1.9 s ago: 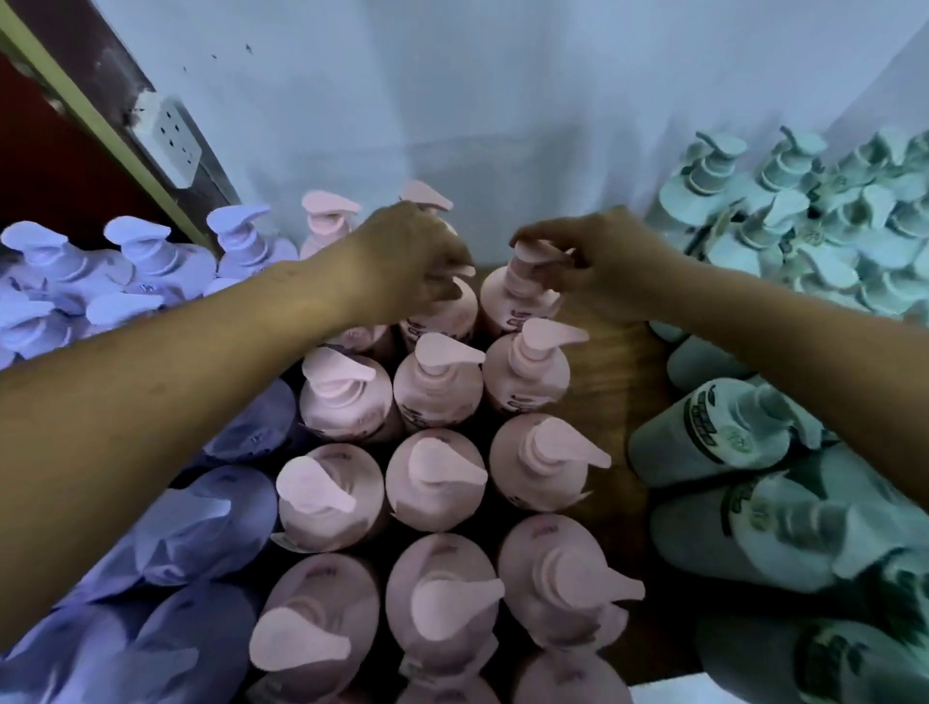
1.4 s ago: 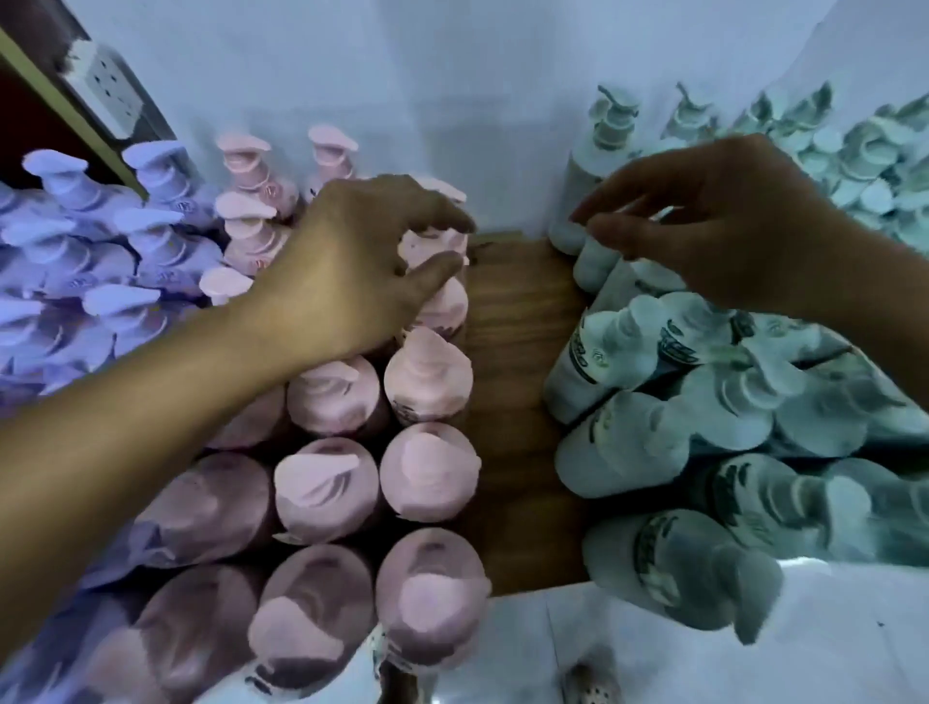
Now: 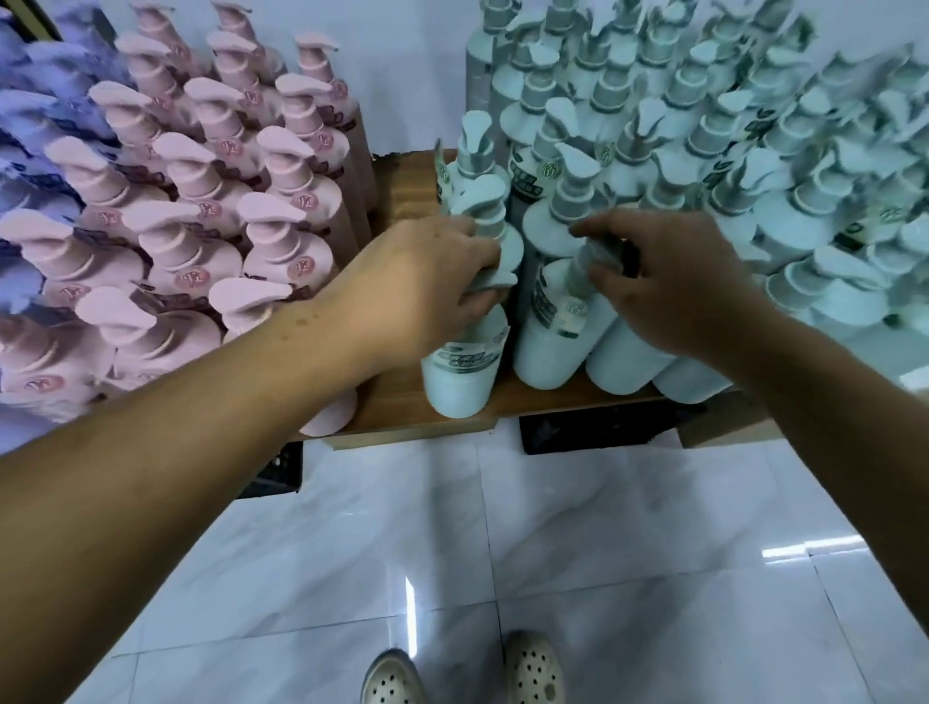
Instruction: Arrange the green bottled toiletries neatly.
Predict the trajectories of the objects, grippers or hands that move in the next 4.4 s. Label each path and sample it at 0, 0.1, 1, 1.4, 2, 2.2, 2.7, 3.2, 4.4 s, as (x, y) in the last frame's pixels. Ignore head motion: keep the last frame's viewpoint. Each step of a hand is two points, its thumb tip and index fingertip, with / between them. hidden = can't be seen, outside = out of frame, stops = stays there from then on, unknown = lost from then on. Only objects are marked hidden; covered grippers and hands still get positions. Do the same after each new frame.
green pump bottle: (464, 360) (463, 358) (471, 353) (468, 374) (455, 333) (453, 326) (450, 328) (405, 336) (373, 348)
green pump bottle: (560, 322) (557, 322) (555, 327) (548, 354) (543, 320) (537, 322) (538, 332) (490, 345) (464, 360)
left hand: (506, 283)/(485, 268) (504, 287)/(480, 272) (508, 295)/(495, 263) (502, 355)/(463, 280) (502, 417)/(451, 368) (499, 407)/(438, 342) (488, 395)/(413, 339) (435, 400)/(362, 376) (481, 424)/(475, 399)
right hand: (591, 261)/(569, 227) (591, 262)/(557, 227) (542, 248)/(547, 225) (582, 283)/(613, 214) (501, 379)/(560, 320) (501, 384)/(546, 328) (494, 383)/(570, 314) (453, 399)/(513, 324) (606, 378)/(672, 360)

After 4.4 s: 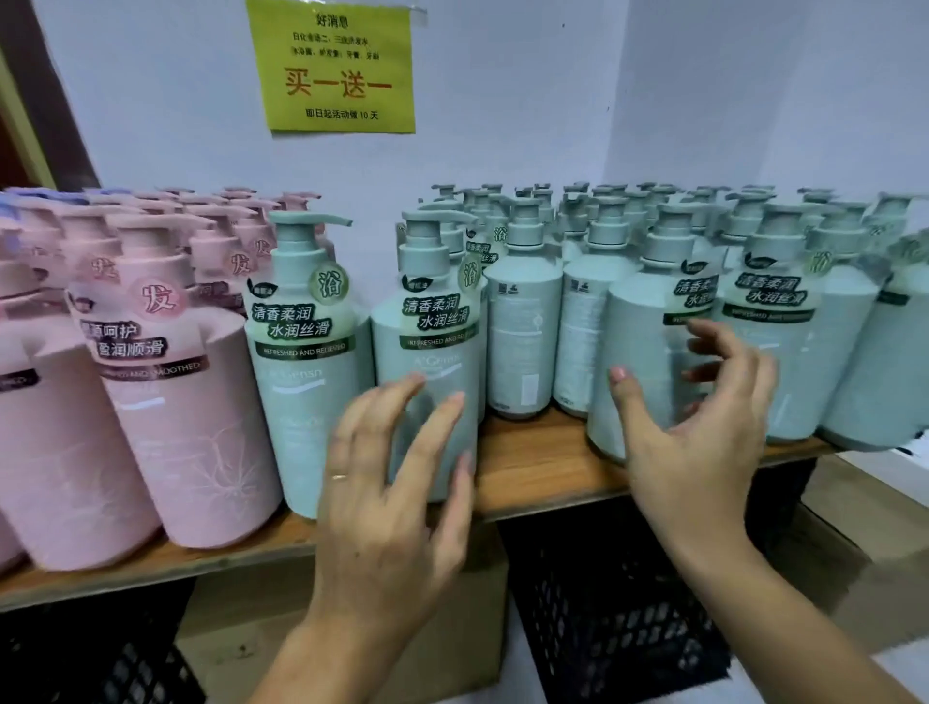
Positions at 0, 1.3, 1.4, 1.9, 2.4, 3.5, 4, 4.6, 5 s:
green pump bottle: (653, 353) (574, 353) (570, 348) (536, 355) (531, 356) (532, 374) stops
green pump bottle: (766, 331) (657, 353) (652, 353) (621, 358) (622, 359) (634, 363) stops
green pump bottle: (830, 337) (830, 337) (830, 337) (830, 337) (830, 337) (815, 330) (770, 341) (751, 335) (725, 335)
green pump bottle: (893, 356) (893, 356) (893, 356) (893, 356) (893, 356) (905, 350) (852, 352) (827, 346) (813, 347)
left hand: (462, 447)/(448, 391) (611, 419)/(519, 319) (610, 423)/(541, 330) (573, 432)/(538, 358) (565, 432)/(527, 360) (886, 386)/(775, 300) (846, 368)/(733, 293) (780, 371)/(709, 298) (764, 400)/(743, 324)
right hand: (616, 365)/(684, 323) (621, 395)/(688, 334) (618, 399)/(671, 339) (597, 409)/(655, 336) (601, 406)/(641, 337) (894, 376)/outside (858, 391)/(885, 318) (811, 393)/(821, 330) (795, 397)/(792, 333)

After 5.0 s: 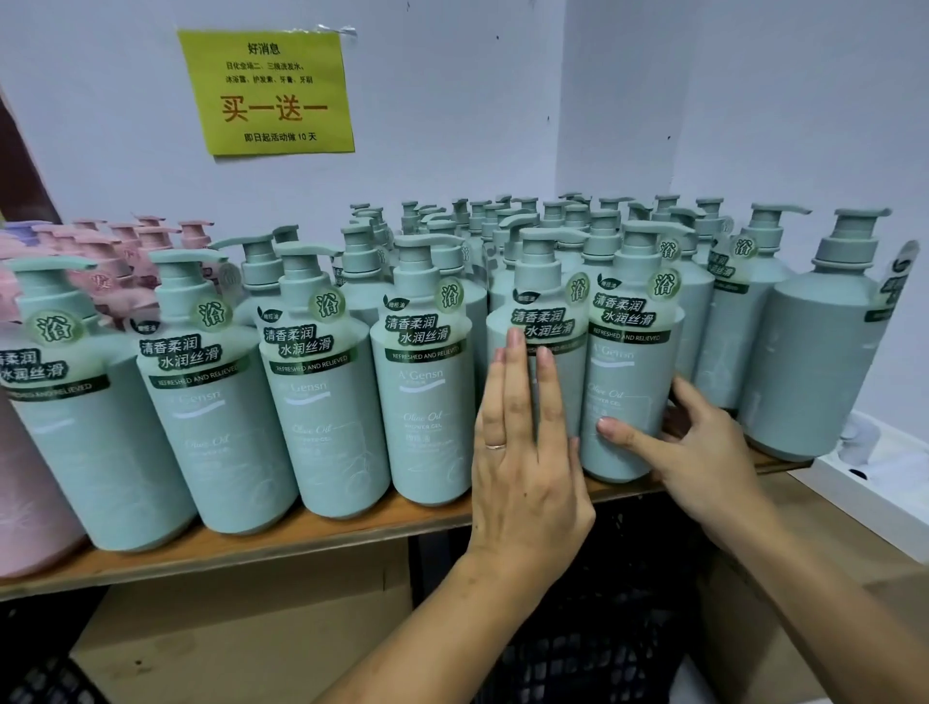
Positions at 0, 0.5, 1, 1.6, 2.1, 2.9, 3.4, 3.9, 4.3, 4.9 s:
green pump bottle: (630, 375) (609, 371) stops
green pump bottle: (813, 356) (813, 356) (813, 356) (795, 358) (746, 361) (714, 359) (706, 356) (695, 361) (687, 368) (687, 368)
green pump bottle: (740, 319) (740, 319) (740, 319) (740, 319) (740, 319) (740, 319) (740, 319) (740, 319) (740, 319) (777, 331)
left hand: (572, 431)/(532, 354) (548, 431)/(535, 364) (548, 432)/(537, 364) (548, 436)/(578, 375) (542, 439)/(571, 379) (555, 427)/(570, 373) (550, 429)/(567, 380) (548, 427)/(567, 382) (549, 429)/(563, 381) (585, 305)/(592, 238)
right hand: (602, 428)/(628, 358) (585, 425)/(607, 356) (643, 394)/(660, 338) (750, 378)/(830, 323) (719, 377)/(792, 316) (676, 391)/(746, 314) (688, 382)/(730, 310) (685, 398)/(708, 323) (757, 326)/(740, 329) (758, 364)/(762, 300)

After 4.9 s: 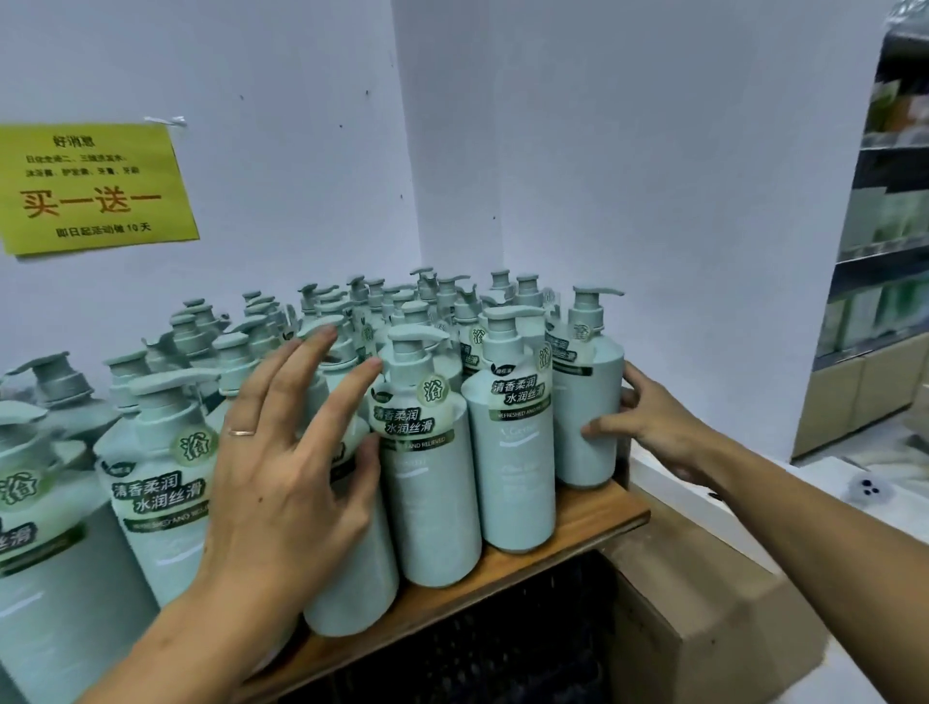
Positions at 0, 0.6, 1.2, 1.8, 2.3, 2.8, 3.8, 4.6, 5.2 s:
green pump bottle: (586, 404) (590, 419) (597, 432) (595, 400) stops
green pump bottle: hidden hidden hidden (488, 298) (483, 301) (492, 311) (543, 301) (520, 294) (520, 294)
green pump bottle: hidden hidden hidden (416, 260) (431, 331) (438, 329) (487, 329) (465, 329) (465, 329)
left hand: (370, 424)/(365, 356) (363, 391)/(345, 337) (371, 397)/(348, 343) (398, 237)/(396, 251) (434, 301)/(421, 306) (453, 299)/(433, 296) (487, 302)/(481, 309) (286, 297)/(302, 297) (82, 330)/(94, 328)
right hand: (583, 434)/(583, 366) (587, 434)/(570, 389) (613, 437)/(573, 400) (504, 252)/(505, 259) (478, 303)/(515, 292) (499, 306)/(477, 305) (535, 307)/(527, 302) (443, 250)/(439, 252) (298, 316)/(305, 336)

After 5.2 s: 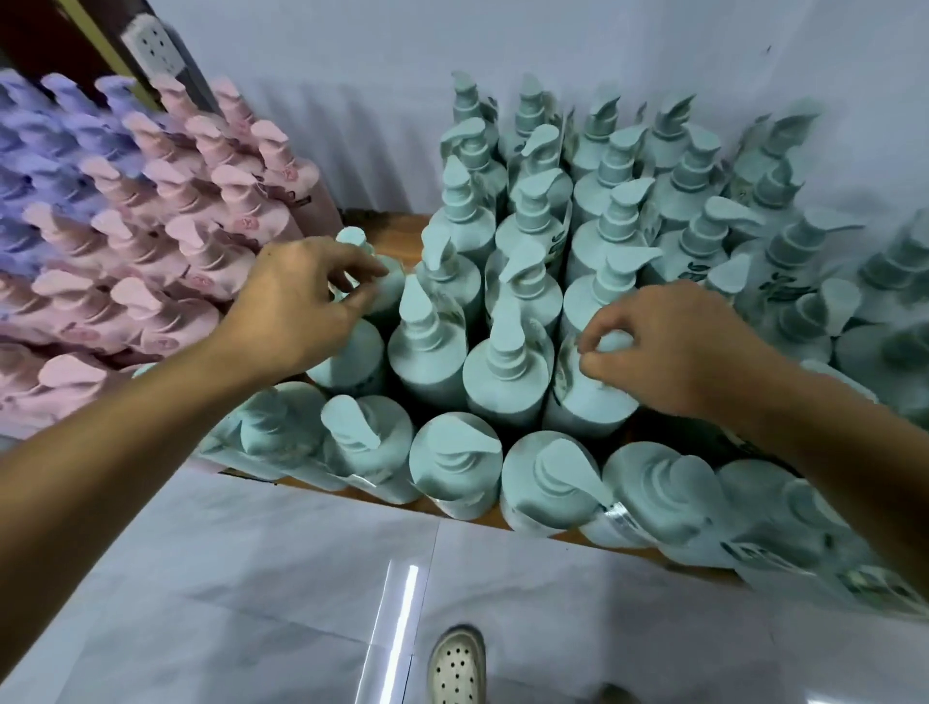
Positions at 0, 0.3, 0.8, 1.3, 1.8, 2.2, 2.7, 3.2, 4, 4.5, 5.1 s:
green pump bottle: (591, 389) (606, 387) (615, 393) (636, 402) (648, 403) (650, 407) (618, 416) stops
green pump bottle: (507, 377) (507, 377) (515, 383) (527, 392) (555, 397) (558, 400) (545, 396) (556, 398) (558, 399) (553, 396) (549, 394)
green pump bottle: (428, 356) (428, 356) (428, 356) (428, 356) (428, 356) (428, 356) (428, 356) (430, 362) (444, 371) (461, 373) (481, 379)
left hand: (379, 283)/(386, 267) (427, 307)/(434, 281) (533, 353)/(536, 328) (550, 360)/(539, 315) (575, 372)/(597, 343) (580, 378)/(602, 345) (478, 299)/(485, 278) (438, 320)/(435, 285) (439, 348)/(473, 330) (475, 353)/(475, 314) (405, 256)/(420, 243)
right hand: (575, 346)/(573, 347) (636, 353)/(591, 337) (630, 360)/(617, 327) (651, 374)/(645, 345) (657, 379)/(653, 354) (655, 380)/(652, 351) (527, 373)/(516, 326) (548, 369)/(550, 341) (545, 368)/(544, 334) (543, 368)/(545, 335) (548, 376)/(548, 344)

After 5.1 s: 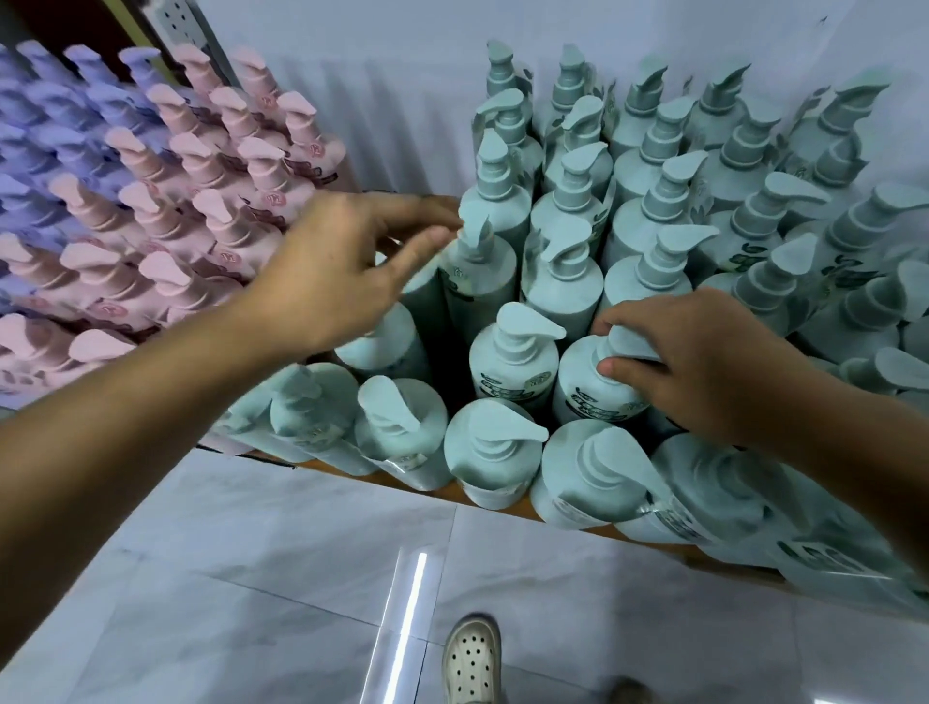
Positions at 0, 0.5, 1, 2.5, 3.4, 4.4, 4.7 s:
green pump bottle: (380, 345) (369, 343) (366, 332) (254, 296) (239, 310) (232, 315) hidden
green pump bottle: (418, 287) (418, 287) (418, 287) (367, 281) (332, 323) (343, 332) (343, 332)
left hand: (451, 228)/(464, 215) (383, 301)/(365, 287) (327, 265)/(353, 266) (268, 257)/(285, 235) (253, 273)/(262, 264) (308, 242)/(326, 248) (494, 236)/(494, 194)
right hand: (595, 361)/(594, 328) (596, 372)/(595, 338) (477, 278)/(474, 264) (354, 227)/(353, 215) (306, 283)/(311, 262) (449, 166)/(465, 166) (543, 210)/(598, 241)

